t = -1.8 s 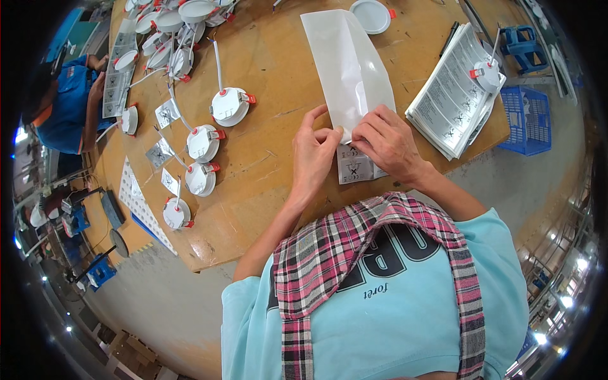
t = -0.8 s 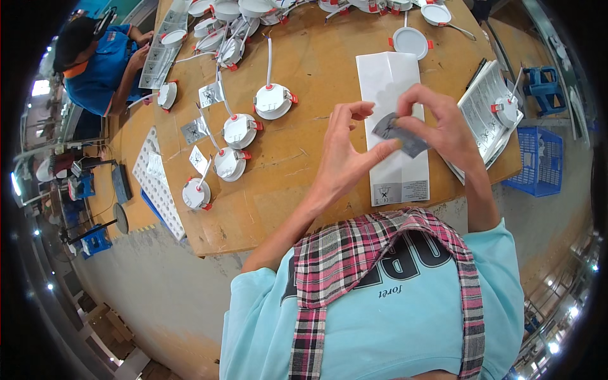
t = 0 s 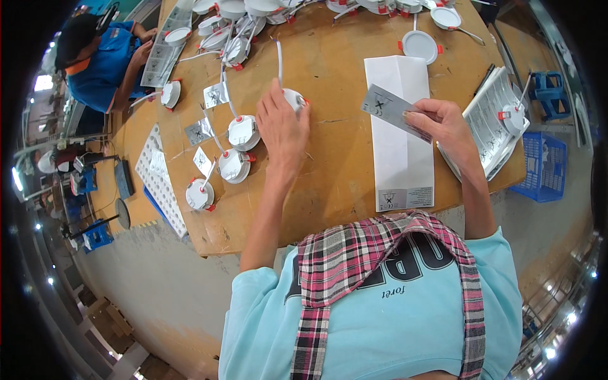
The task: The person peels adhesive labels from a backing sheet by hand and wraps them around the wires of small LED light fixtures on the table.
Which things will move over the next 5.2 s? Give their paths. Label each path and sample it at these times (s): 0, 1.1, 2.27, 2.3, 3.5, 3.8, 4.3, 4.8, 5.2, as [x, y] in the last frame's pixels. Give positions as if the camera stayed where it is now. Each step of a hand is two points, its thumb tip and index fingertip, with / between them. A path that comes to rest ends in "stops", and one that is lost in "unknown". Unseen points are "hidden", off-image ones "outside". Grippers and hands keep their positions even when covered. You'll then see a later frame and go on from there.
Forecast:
silver adhesive label: [398, 113] [363, 120] [363, 110] [363, 110] [369, 117] [373, 116] [355, 109] [374, 114] [369, 112]
round white LED light with red clips and wire: [286, 104] [354, 155] [354, 155] [354, 155] [354, 159] [351, 157] stops
left hand: [312, 108]/[277, 81] [350, 113]/[346, 117] [347, 102]/[348, 102] [347, 102]/[349, 102] [357, 108]/[361, 108] [349, 127]/[320, 103] [366, 168]/[345, 122] stops
right hand: [409, 116]/[406, 119] [389, 123]/[386, 120] [386, 113]/[389, 97] [386, 113]/[389, 97] [370, 107]/[376, 101] [372, 103]/[380, 106] [353, 92]/[363, 93] [370, 96]/[373, 88] [370, 113]/[373, 112]

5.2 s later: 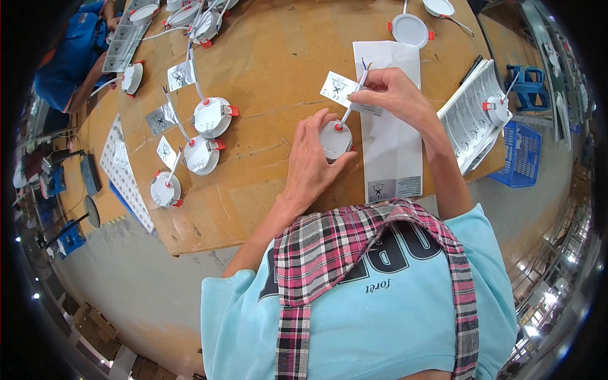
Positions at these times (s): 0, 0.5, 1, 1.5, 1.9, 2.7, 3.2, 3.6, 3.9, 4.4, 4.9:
silver adhesive label: [351, 95] [347, 94] [341, 109] [341, 113] [348, 102] [348, 94] [347, 93] [347, 92] [346, 93] [345, 92] [340, 91]
left hand: [349, 156]/[326, 110] [352, 158]/[329, 110] [321, 82]/[334, 60] [354, 103]/[371, 88] [338, 92]/[342, 91] [335, 80]/[338, 84] [334, 80]/[338, 82] [330, 78]/[335, 81] [329, 73]/[336, 78] [334, 84]/[333, 83] [328, 82]/[327, 84]
right hand: [353, 97]/[355, 95] [352, 86]/[357, 82] [356, 108]/[362, 97] [360, 119]/[368, 105] [365, 106]/[373, 100] [366, 95]/[369, 93] [366, 93]/[368, 91] [365, 92]/[367, 90] [364, 92]/[367, 90] [359, 93]/[364, 89] [354, 93]/[358, 80]

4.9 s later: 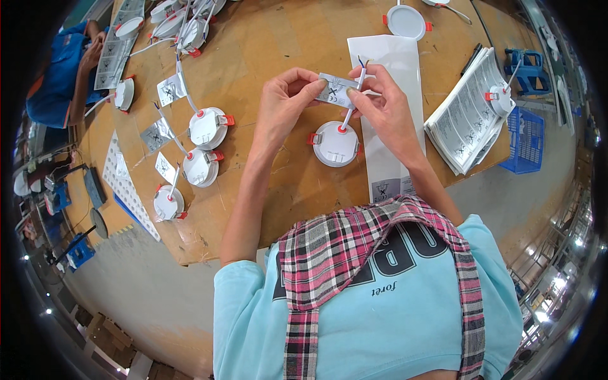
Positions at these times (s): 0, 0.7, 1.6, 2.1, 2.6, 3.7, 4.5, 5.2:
silver adhesive label: [336, 91] [338, 91] [341, 92] [330, 94] [336, 97] [342, 101] [345, 92] [344, 76]
round white LED light with red clips and wire: [335, 144] [338, 144] [345, 138] [343, 139] [347, 140] [350, 147] [336, 144] [331, 130]
left hand: [323, 83]/[322, 85] [319, 81]/[322, 83] [331, 85]/[328, 79] [334, 93]/[331, 94] [339, 97]/[335, 99] [345, 99]/[345, 99] [339, 95]/[340, 93] [352, 117]/[344, 110]
right hand: [352, 93]/[355, 78] [350, 93]/[354, 78] [350, 93]/[353, 68] [345, 97]/[345, 81] [354, 84]/[356, 76] [358, 91]/[357, 85] [359, 95]/[356, 91] [366, 84]/[358, 88]

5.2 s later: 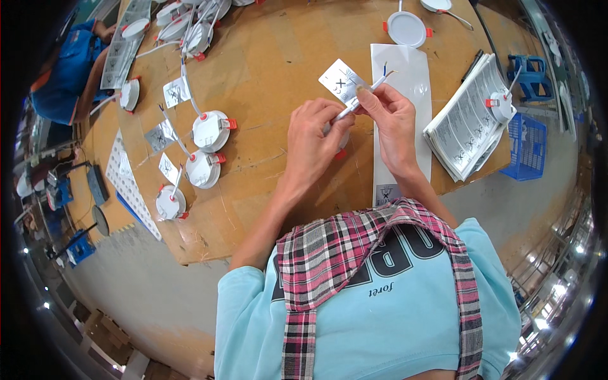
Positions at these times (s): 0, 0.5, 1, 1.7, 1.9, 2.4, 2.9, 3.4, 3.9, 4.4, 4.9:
silver adhesive label: [343, 83] [335, 96] [355, 106] [360, 107] [363, 110] [359, 108] [357, 106] [339, 90] [328, 86] [321, 89] [321, 93]
round white LED light with red clips and wire: [330, 136] [307, 166] [323, 164] [325, 160] [323, 160] [319, 156] [319, 157] [321, 150] [326, 137] [322, 139] [326, 146]
left hand: [350, 123]/[343, 116] [311, 115]/[296, 145] [331, 125]/[334, 151] [332, 118]/[337, 148] [332, 123]/[339, 151] [323, 116]/[330, 144] [323, 114]/[320, 142] [322, 111]/[336, 138] [335, 119]/[330, 108] [322, 90]/[319, 86] [323, 103]/[311, 85]
right hand: [364, 91]/[356, 95] [406, 53]/[362, 72] [346, 105]/[351, 110] [348, 111]/[353, 111] [349, 116]/[357, 114] [348, 112]/[353, 110] [351, 103]/[355, 110] [359, 82]/[352, 78] [348, 93]/[348, 93] [343, 98]/[337, 92] [339, 105]/[336, 94]

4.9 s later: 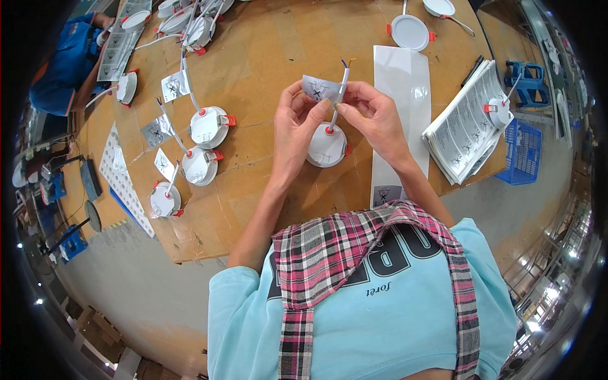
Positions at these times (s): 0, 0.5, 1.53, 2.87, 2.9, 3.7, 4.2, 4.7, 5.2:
silver adhesive label: [322, 91] [336, 85] [223, 26] [252, 31] [256, 33] [260, 33] [233, 29] stops
round white LED light with red clips and wire: [325, 145] [327, 137] [234, 74] [254, 107] [254, 110] [262, 101] [208, 73] stops
round white LED light with red clips and wire: [409, 33] [409, 33] [415, 33] [354, 106] [354, 107] [364, 105] [322, 132] [305, 144] [311, 143]
left hand: [325, 101]/[313, 83] [296, 96]/[295, 88] [325, 123]/[327, 104] [226, 121]/[234, 72] [223, 123]/[233, 76] [229, 110]/[246, 74] [280, 90]/[277, 70] [327, 149]/[312, 114] [336, 153]/[324, 116]
right hand: [340, 104]/[338, 93] [351, 91]/[347, 92] [416, 33]/[417, 20] [367, 119]/[350, 97] [366, 120]/[349, 99] [368, 124]/[351, 102] [313, 138]/[303, 109] [335, 89]/[323, 93] [336, 61]/[315, 74]

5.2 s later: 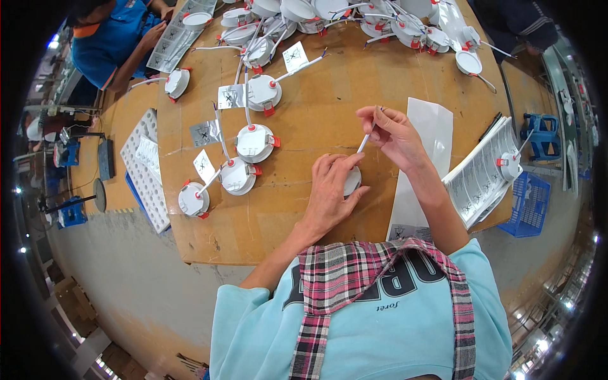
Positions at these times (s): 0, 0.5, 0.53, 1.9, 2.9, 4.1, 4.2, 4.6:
white label backing sheet: [423, 171] [423, 171] [423, 171] [409, 144] [408, 134] [418, 143] [417, 140] [417, 133]
round white LED light with red clips and wire: [344, 179] [329, 160] stops
left hand: [363, 191]/[360, 156] [349, 171]/[347, 136] [347, 168]/[345, 134] [378, 177]/[375, 163] [382, 176]/[377, 160] [386, 175]/[384, 162] [387, 174]/[384, 160] [393, 178]/[391, 163]
right hand: [379, 109]/[359, 117] [415, 158]/[411, 142] [419, 172]/[415, 156] [390, 196]/[394, 186] [396, 190]/[402, 187] [399, 195]/[403, 185] [399, 196]/[400, 185] [404, 196]/[403, 187]

